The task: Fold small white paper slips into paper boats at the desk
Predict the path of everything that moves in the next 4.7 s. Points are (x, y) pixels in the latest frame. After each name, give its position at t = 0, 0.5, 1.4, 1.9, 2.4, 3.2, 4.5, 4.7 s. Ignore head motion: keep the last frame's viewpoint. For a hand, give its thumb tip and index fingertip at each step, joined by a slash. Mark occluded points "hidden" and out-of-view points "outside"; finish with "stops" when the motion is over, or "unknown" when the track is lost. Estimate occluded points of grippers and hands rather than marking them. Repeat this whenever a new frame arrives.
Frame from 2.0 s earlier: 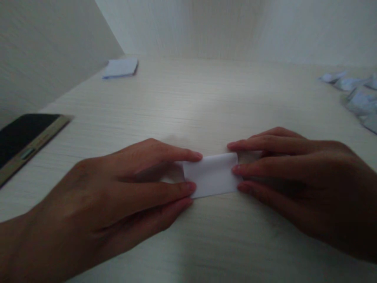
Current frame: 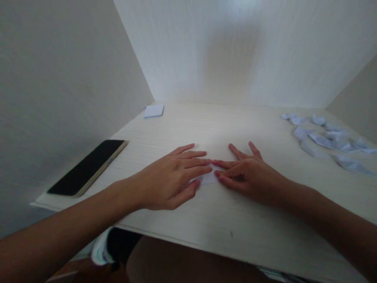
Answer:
small white paper slip: (208, 176) (211, 172) (203, 174) (206, 173) (207, 175) (216, 170) hidden hidden
left hand: (198, 186)/(215, 173) (203, 206)/(213, 176) (172, 238)/(197, 186) (193, 212)/(208, 178) (184, 220)/(201, 183) unknown

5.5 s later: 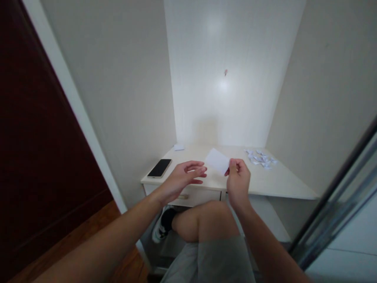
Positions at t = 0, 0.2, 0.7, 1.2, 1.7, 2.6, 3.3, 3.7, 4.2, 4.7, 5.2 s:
small white paper slip: (217, 161) (213, 167) (218, 179) (219, 175) (221, 175) (222, 176) (222, 177) (222, 175) (221, 174) (223, 174) (224, 174)
left hand: (205, 169)/(204, 166) (219, 164)/(216, 165) (224, 177)/(221, 174) (221, 174)/(222, 175) (219, 176)/(219, 169) (220, 174)/(218, 169) (222, 181)/(219, 171) (222, 178)/(219, 173) (221, 176)/(220, 169) (222, 178)/(222, 170) (221, 174)/(224, 170)
right hand: (232, 157)/(228, 166) (228, 166)/(224, 169) (225, 191)/(222, 188) (224, 180)/(221, 181) (225, 176)/(226, 176) (224, 186)/(224, 184) (231, 184)/(227, 182) (228, 180)/(227, 182) (227, 177)/(229, 171) (228, 176)/(228, 170) (230, 175)/(229, 172)

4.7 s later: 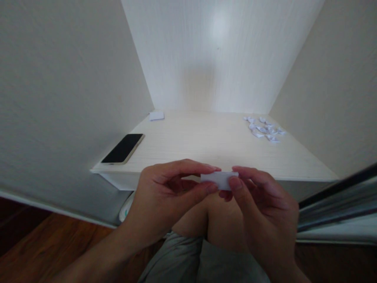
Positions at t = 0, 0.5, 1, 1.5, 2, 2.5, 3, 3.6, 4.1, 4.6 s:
small white paper slip: (220, 181) (222, 179) (221, 183) (217, 190) (211, 190) (206, 176) (209, 181) (202, 182) (204, 190) (205, 195)
left hand: (218, 188)/(218, 173) (216, 177)/(222, 171) (214, 178)/(221, 174) (214, 183)/(219, 182) (211, 179)/(215, 168) (207, 176)/(204, 164) (205, 185)/(202, 178) (205, 181)/(206, 176) (207, 186)/(206, 173) (209, 189)/(208, 176)
right hand: (230, 181)/(232, 171) (233, 179)/(233, 174) (231, 177)/(230, 184) (221, 181)/(227, 201) (215, 182)/(214, 196) (212, 176)/(212, 185) (214, 186)/(212, 190) (207, 185)/(211, 197) (209, 180)/(210, 193) (209, 181)/(210, 193)

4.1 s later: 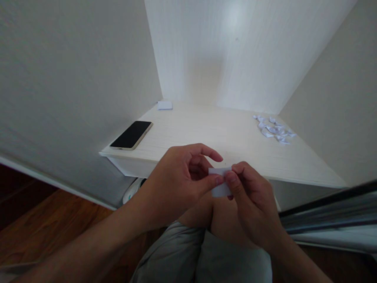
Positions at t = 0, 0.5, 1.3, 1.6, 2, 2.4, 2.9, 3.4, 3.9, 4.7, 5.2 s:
small white paper slip: (221, 182) (221, 187) (222, 179) (219, 179) (241, 166) (230, 168) (235, 168) (233, 188) (232, 198) (229, 186) (219, 185)
left hand: (225, 178)/(225, 165) (226, 181)/(225, 169) (222, 182)/(222, 163) (221, 184)/(220, 167) (212, 198)/(209, 188) (228, 176)/(226, 173) (228, 172)/(226, 175) (219, 185)/(225, 192) (232, 201)/(237, 203) (209, 162)/(205, 155) (242, 184)/(242, 195)
right hand: (226, 173)/(225, 185) (226, 174)/(226, 185) (230, 170)/(229, 184) (225, 171)/(225, 184) (256, 153)/(252, 170) (239, 159)/(229, 166) (248, 166)/(239, 175) (236, 189)/(234, 185) (238, 201)/(230, 200) (237, 194)/(236, 200) (230, 197)/(227, 207)

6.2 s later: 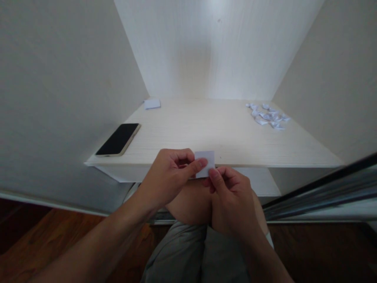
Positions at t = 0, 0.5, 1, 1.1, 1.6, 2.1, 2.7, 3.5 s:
small white paper slip: (205, 164) (211, 153) (222, 158) (221, 157) (219, 162) (209, 169) (218, 174) (208, 152)
left hand: (210, 161)/(199, 176) (215, 158)/(207, 171) (220, 161)/(226, 159) (222, 164)/(227, 159) (219, 173)/(221, 149) (215, 176)/(222, 162) (210, 176)/(220, 161) (212, 153)/(206, 144)
right hand: (210, 170)/(208, 185) (216, 158)/(217, 175) (223, 162)/(220, 174) (223, 163)/(221, 175) (225, 167)/(220, 179) (217, 168)/(217, 181) (224, 167)/(221, 175) (213, 150)/(222, 143)

